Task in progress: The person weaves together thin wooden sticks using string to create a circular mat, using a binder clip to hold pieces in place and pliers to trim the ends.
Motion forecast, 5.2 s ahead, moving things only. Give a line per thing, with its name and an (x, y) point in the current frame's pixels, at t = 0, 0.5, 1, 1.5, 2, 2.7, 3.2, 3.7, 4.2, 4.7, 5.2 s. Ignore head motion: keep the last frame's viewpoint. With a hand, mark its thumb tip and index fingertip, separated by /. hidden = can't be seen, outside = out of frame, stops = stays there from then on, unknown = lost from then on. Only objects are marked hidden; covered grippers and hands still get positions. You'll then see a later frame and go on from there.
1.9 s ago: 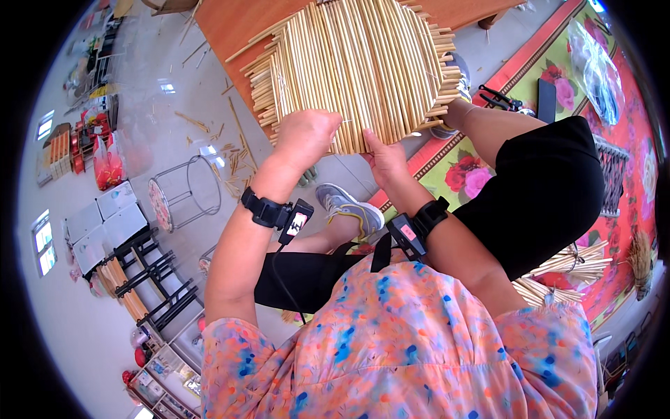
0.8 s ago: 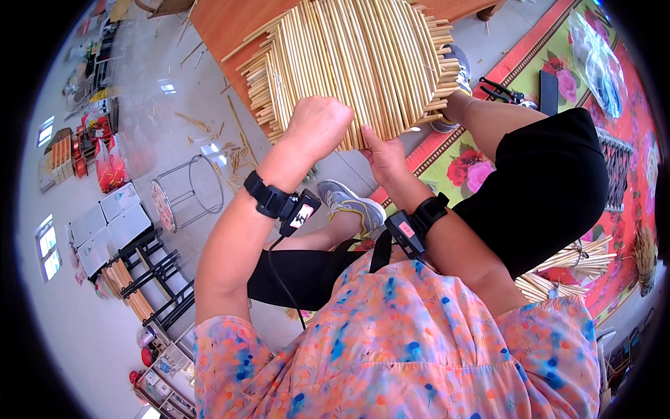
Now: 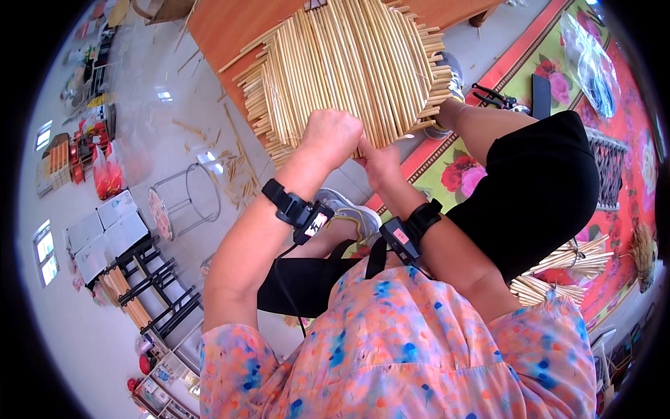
pliers with yellow and green handles: hidden hidden hidden hidden (286, 178) (286, 178) (286, 178) (286, 178) (286, 178) (286, 178) (296, 164)
left hand: (351, 132)/(347, 133) (354, 131)/(349, 130) (361, 132)/(355, 128) (361, 132)/(358, 127) (366, 126)/(362, 124) (365, 130)/(361, 125) (372, 129)/(368, 125) (375, 128)/(369, 126) (313, 135)/(309, 125) (277, 185)/(274, 179) (300, 178)/(300, 172)
right hand: (356, 135)/(358, 131) (355, 133)/(358, 129) (356, 134)/(359, 128) (356, 136)/(361, 130) (357, 139)/(359, 134) (360, 134)/(360, 131) (381, 130)/(368, 128) (384, 122)/(366, 123) (384, 118)/(366, 119) (388, 116)/(371, 119) (386, 117)/(380, 123)

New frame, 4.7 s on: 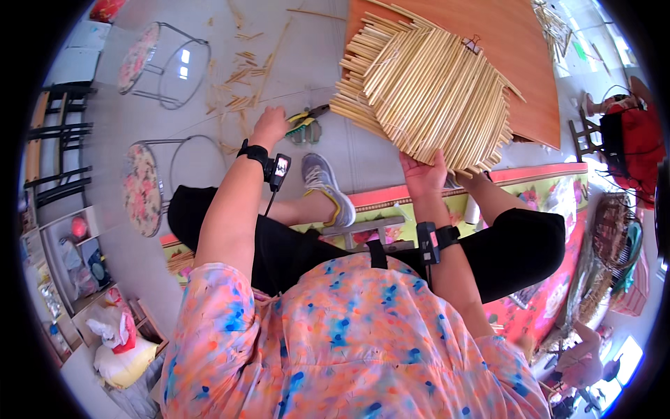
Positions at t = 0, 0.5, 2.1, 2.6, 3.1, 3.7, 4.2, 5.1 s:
round mat of thin wooden sticks: (431, 94) (432, 97) (435, 63) (443, 55) (460, 44) (474, 47) (484, 51) (426, 91)
pliers with yellow and green handles: (307, 116) (309, 117) (418, 161) (426, 169) (442, 165) (433, 155) (435, 165) (394, 172)
left hand: (283, 121)/(282, 113) (295, 131)/(298, 127) (398, 170)/(412, 178) (403, 179)/(409, 185) (413, 180)/(422, 188) (397, 171)/(404, 178) (400, 180)/(410, 188) (396, 178)/(394, 178)
right hand: (442, 149)/(422, 139) (451, 150)/(435, 148) (481, 127)/(461, 117) (492, 132)/(477, 118) (499, 135)/(493, 124) (504, 141)/(491, 124) (502, 144)/(495, 128) (454, 150)/(435, 137)

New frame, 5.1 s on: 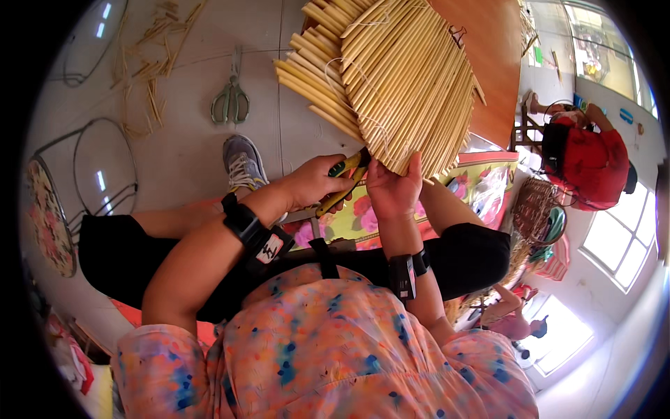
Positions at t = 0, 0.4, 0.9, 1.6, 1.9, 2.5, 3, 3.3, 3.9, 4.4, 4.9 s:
round mat of thin wooden sticks: (400, 82) (409, 71) (466, 72) (507, 65) (492, 72) (482, 69) (420, 75) (412, 77) (402, 73) (412, 75) (409, 73)
pliers with yellow and green handles: (349, 173) (314, 150) (376, 164) (404, 173) (410, 171) (406, 169) (365, 170) (346, 168) (281, 130) (213, 106) (209, 105)
left hand: (353, 182)/(349, 180) (312, 169)/(311, 165) (375, 199)/(386, 177) (386, 213)/(398, 188) (389, 209)/(396, 190) (384, 201)/(396, 184) (361, 193)/(371, 182) (340, 191)/(346, 181) (274, 154)/(274, 146) (216, 121)/(209, 112) (384, 131)/(389, 119)
right hand: (420, 154)/(400, 136) (438, 137)/(414, 119) (476, 151)/(465, 130) (483, 159)/(483, 143) (479, 159)/(472, 140) (471, 160)/(461, 138) (436, 147)/(418, 126) (427, 142)/(408, 123) (420, 130)/(400, 115) (433, 134)/(411, 119) (433, 138)/(413, 125)

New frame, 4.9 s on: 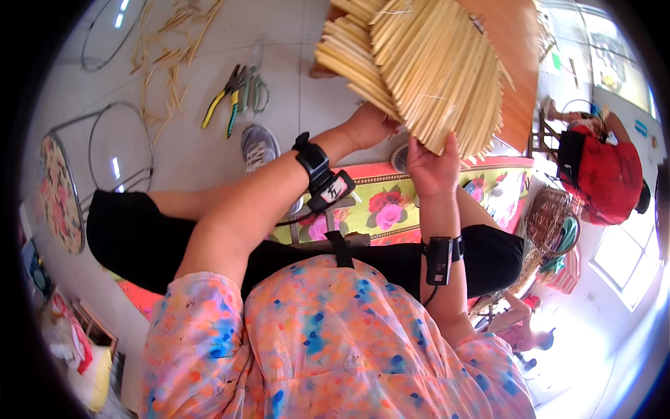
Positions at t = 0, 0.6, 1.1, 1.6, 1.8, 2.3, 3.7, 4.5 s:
round mat of thin wooden sticks: (429, 69) (419, 76) (415, 74) (425, 75) stops
left hand: (404, 126)/(408, 114) (355, 126)/(358, 116) (349, 131)/(344, 129) (339, 144)/(343, 145) (341, 145)/(342, 146) (342, 151)/(343, 155) (401, 238)/(426, 245) (354, 131)/(345, 127)
right hand: (452, 134)/(433, 120) (430, 138)/(406, 128) (407, 142)/(386, 146) (394, 78)/(420, 58) (390, 78)/(419, 58) (428, 137)/(428, 123) (413, 219)/(407, 204) (472, 155)/(454, 155)

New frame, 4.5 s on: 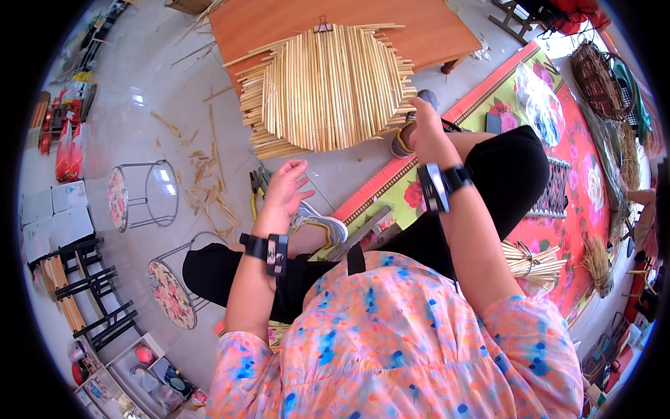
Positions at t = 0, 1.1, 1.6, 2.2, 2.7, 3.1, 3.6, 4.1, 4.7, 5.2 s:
left hand: (306, 163)/(303, 165) (267, 155)/(270, 158) (307, 155)/(310, 156) (300, 140)/(301, 141) (295, 157)/(299, 160) (308, 153)/(311, 156) (317, 149)/(323, 149) stops
right hand: (411, 96)/(412, 110) (365, 150)/(367, 158) (344, 98)/(343, 80) (317, 97)/(320, 71) (313, 101)/(312, 73) (314, 106)/(315, 77) unknown

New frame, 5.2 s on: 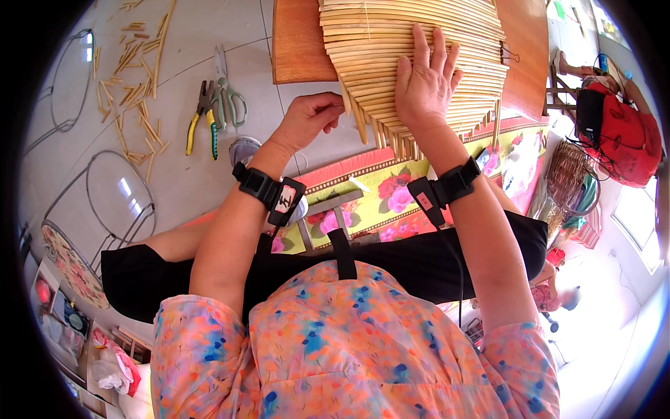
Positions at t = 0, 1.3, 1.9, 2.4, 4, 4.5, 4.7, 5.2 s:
left hand: (341, 109)/(346, 110) (344, 110)/(349, 112) (342, 106)/(346, 107) (339, 100)/(342, 102) (348, 100)/(357, 99) (348, 101)/(357, 100) (347, 101)/(359, 97) (356, 100)/(365, 99)

